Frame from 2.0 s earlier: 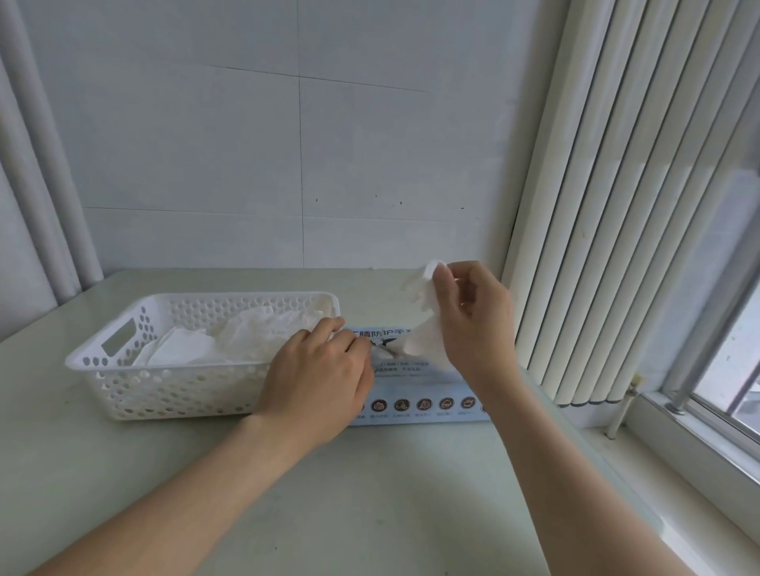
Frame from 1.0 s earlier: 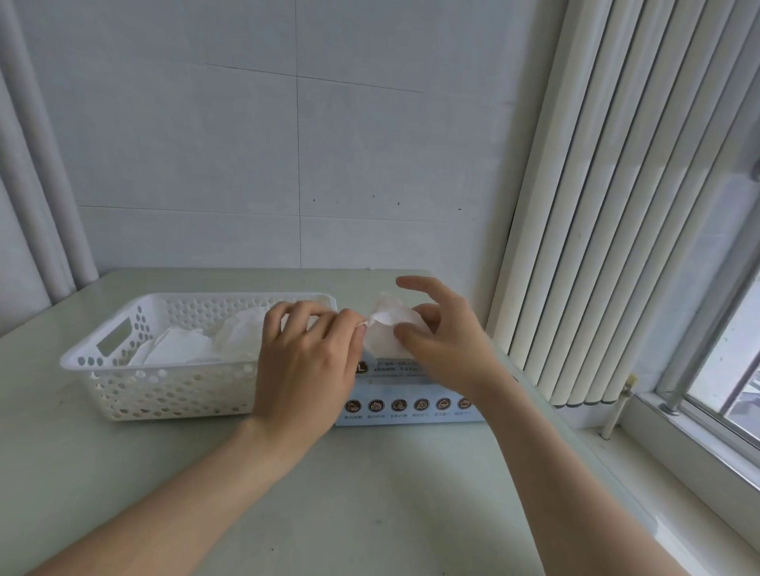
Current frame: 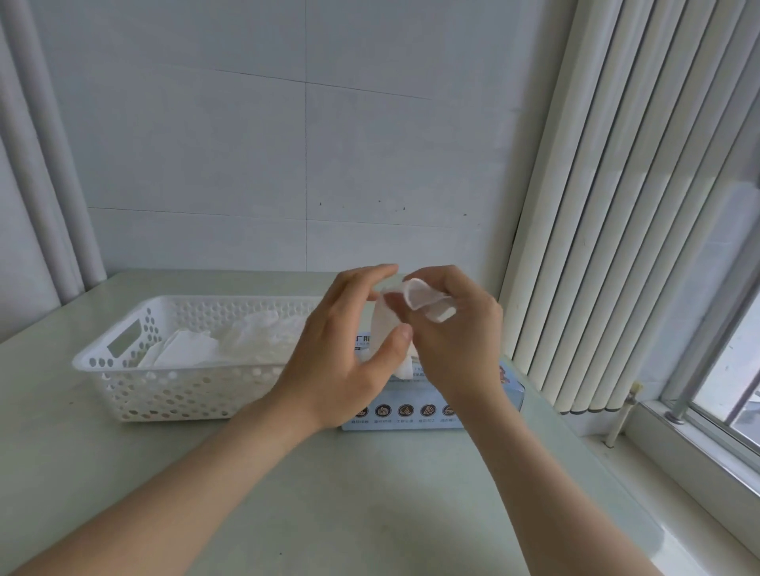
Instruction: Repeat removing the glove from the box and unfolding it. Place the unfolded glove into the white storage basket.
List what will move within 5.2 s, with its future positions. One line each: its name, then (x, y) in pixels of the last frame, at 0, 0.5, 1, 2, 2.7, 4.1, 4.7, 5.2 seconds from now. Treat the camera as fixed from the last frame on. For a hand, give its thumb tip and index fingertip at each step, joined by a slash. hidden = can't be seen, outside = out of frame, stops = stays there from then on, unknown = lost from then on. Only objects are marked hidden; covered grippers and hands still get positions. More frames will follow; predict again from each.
white disposable glove: (394, 327) (372, 331) (371, 349) (309, 292) (230, 341) (255, 337) stops
left hand: (403, 324)/(397, 271) (331, 265)/(340, 282) (381, 292)/(381, 296) (242, 221)/(235, 247) (155, 312)/(153, 303) (367, 322)/(362, 330) (393, 376)/(358, 364) (395, 377)/(354, 370)
right hand: (390, 296)/(409, 289) (390, 303)/(391, 300) (385, 299)/(389, 287) (334, 243)/(335, 255) (234, 337)/(247, 311) (409, 325)/(401, 315) (426, 356)/(437, 354) (425, 351)/(432, 351)

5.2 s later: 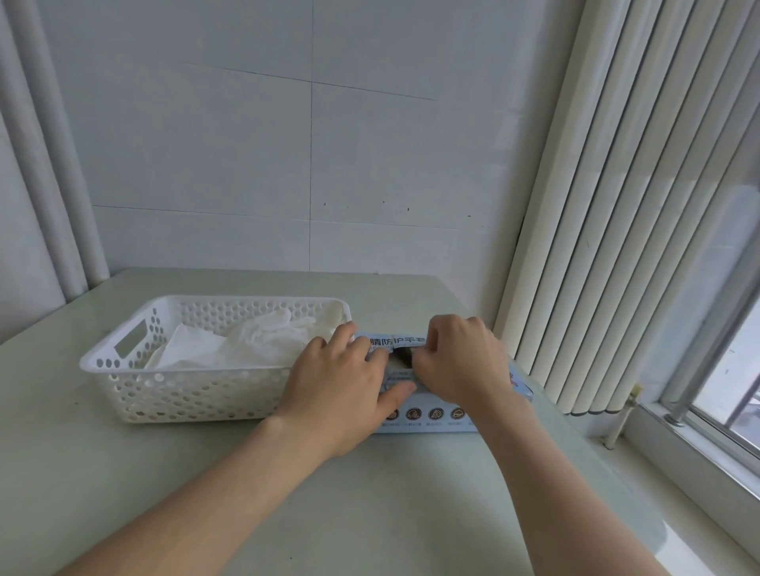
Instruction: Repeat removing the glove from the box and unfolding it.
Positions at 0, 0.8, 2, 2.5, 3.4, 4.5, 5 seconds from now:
white disposable glove: hidden (413, 334) (439, 350) (438, 330) (391, 311) (419, 313) (438, 299)
left hand: (404, 379)/(361, 371) (408, 374)/(384, 316) (423, 339)/(451, 294) (431, 305)/(435, 313) (349, 257)/(355, 269) (401, 257)/(404, 272) (416, 254)/(421, 267)
right hand: (433, 353)/(440, 353) (418, 301)/(413, 305) (461, 340)/(443, 311) (422, 326)/(443, 291) (446, 344)/(417, 334) (437, 355)/(436, 310) (429, 315)/(439, 349)

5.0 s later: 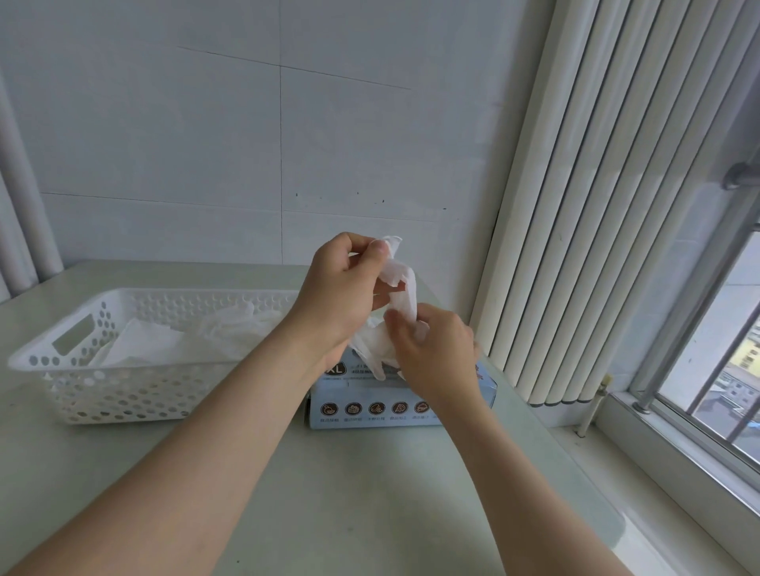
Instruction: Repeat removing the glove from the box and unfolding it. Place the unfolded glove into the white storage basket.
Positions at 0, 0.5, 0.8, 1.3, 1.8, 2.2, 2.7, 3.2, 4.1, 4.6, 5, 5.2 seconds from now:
white disposable glove: (401, 291) (381, 267) (366, 249) (329, 237) (354, 260) (351, 272) (283, 270) (157, 214) (143, 311) (141, 316) (168, 318) (174, 332)
white disposable glove: hidden hidden hidden (366, 349) hidden hidden hidden (432, 351) stops
left hand: (377, 244)/(384, 257) (341, 221)/(353, 232) (309, 195)/(316, 203) (290, 207)/(283, 193) (316, 211)/(325, 208) (319, 212)/(325, 221) (292, 216)/(309, 209) (221, 208)/(194, 242) (155, 302)/(113, 313) (193, 323)/(198, 299) (228, 354)/(224, 336) (219, 300)/(250, 299)
right hand: (393, 307)/(403, 342) (399, 341)/(402, 337) (394, 353)/(400, 338) (375, 353)/(414, 380) (379, 355)/(405, 372) (332, 366)/(369, 303) (374, 264)/(356, 279) (306, 228)/(294, 236) (276, 290)/(269, 280) (245, 335)/(239, 322) (246, 330)/(238, 313) (272, 285)/(252, 281)

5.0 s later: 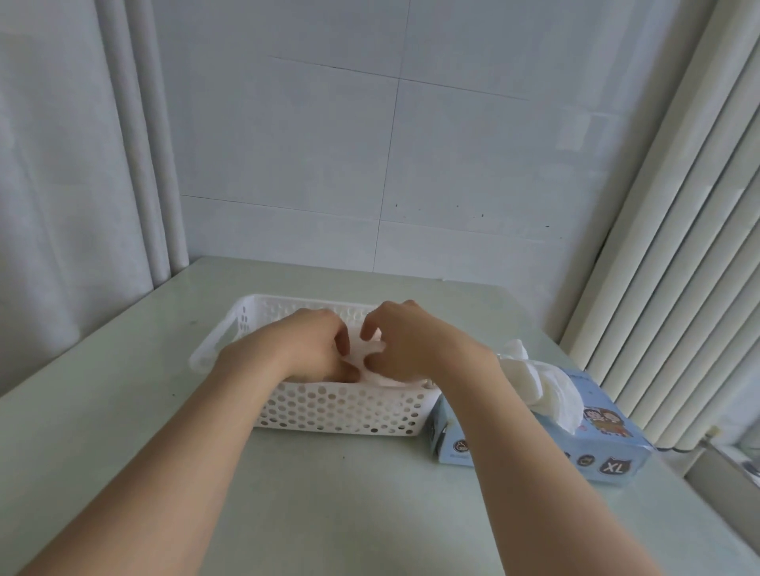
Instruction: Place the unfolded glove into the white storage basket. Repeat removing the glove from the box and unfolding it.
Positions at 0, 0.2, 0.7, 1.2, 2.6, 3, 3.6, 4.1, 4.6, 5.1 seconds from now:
white disposable glove: (361, 354) (392, 379) (392, 379) (392, 379) (392, 379) hidden hidden hidden hidden hidden
white disposable glove: (544, 386) (544, 386) (492, 377) (491, 363) (468, 323) (438, 325) (404, 306) (380, 312) (327, 344) (363, 355)
left hand: (359, 373)/(350, 352) (354, 319)/(380, 320) (505, 390)/(505, 374) (492, 370)/(484, 375) (438, 279)/(447, 303) (419, 240)/(412, 276) (389, 255)/(398, 269) (329, 274)/(325, 297) (255, 321)/(260, 313) (374, 356)/(360, 354)
right hand: (375, 350)/(362, 330) (408, 310)/(386, 302) (525, 357)/(503, 353) (530, 356)/(526, 330) (509, 332)/(500, 335) (475, 270)/(463, 281) (423, 282)/(426, 301) (415, 275)/(429, 268) (363, 329)/(360, 307) (346, 359)/(369, 361)

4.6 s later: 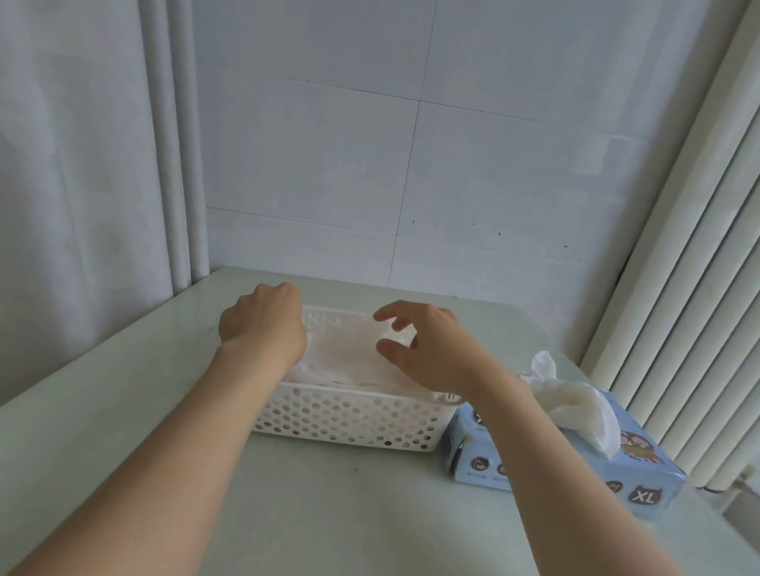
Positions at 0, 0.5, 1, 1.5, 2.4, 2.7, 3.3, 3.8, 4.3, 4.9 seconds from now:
white disposable glove: (344, 350) (381, 363) (443, 383) stops
white disposable glove: (576, 407) (576, 407) (576, 407) (556, 395) (558, 388) (579, 393) (555, 405) (570, 402) (590, 383) (612, 391)
left hand: (272, 327)/(277, 319) (390, 366)/(376, 366) (417, 317)/(416, 331) (551, 432)/(565, 416) (535, 383)/(537, 374) (551, 420)/(577, 394) (547, 395)/(555, 378) (587, 449)/(569, 429) (574, 448)/(597, 426) (574, 425)/(546, 422)
right hand: (380, 339)/(376, 317) (362, 369)/(384, 373) (462, 322)/(434, 321) (574, 411)/(549, 370) (617, 370)/(596, 369) (634, 352)/(626, 386) (590, 385)/(574, 366) (630, 368)/(612, 359) (652, 359)/(653, 345) (731, 373)/(718, 354)

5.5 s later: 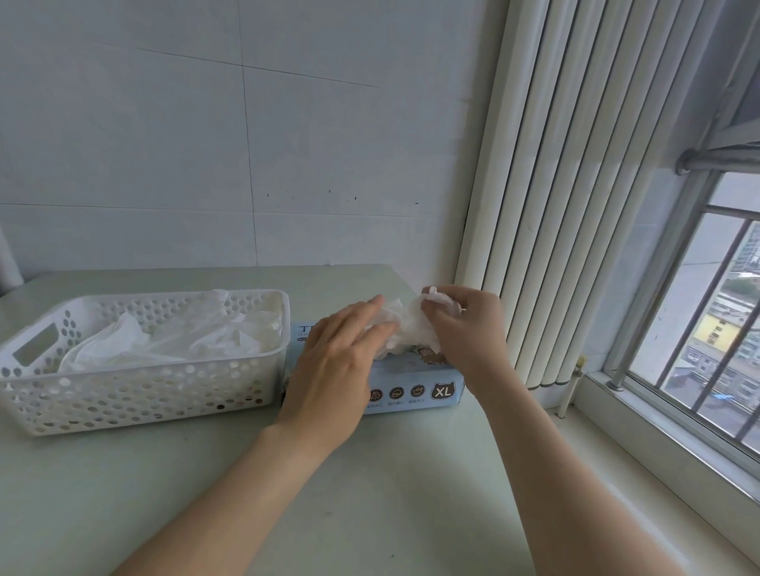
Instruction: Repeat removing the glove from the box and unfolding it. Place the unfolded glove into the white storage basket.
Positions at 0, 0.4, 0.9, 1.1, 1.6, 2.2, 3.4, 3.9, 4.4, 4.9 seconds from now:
white disposable glove: (412, 323) (430, 314) (442, 303) (442, 289) (385, 260) (253, 252) (216, 291) (235, 276) stops
left hand: (342, 365)/(388, 323) (321, 378)/(366, 328) (374, 351)/(390, 330) (391, 371)/(384, 349) (333, 268)/(330, 245) (239, 191)/(252, 228) (171, 200)/(188, 224) (203, 238)/(204, 241) (175, 191)/(180, 206) (176, 230)/(178, 248)
right hand: (431, 298)/(423, 292) (484, 284)/(466, 269) (494, 273)/(463, 277) (493, 262)/(463, 264) (411, 232)/(404, 245) (230, 234)/(219, 214) (236, 249)/(221, 244) (268, 229)/(260, 230) (264, 243)/(273, 254) (282, 236)/(291, 218)

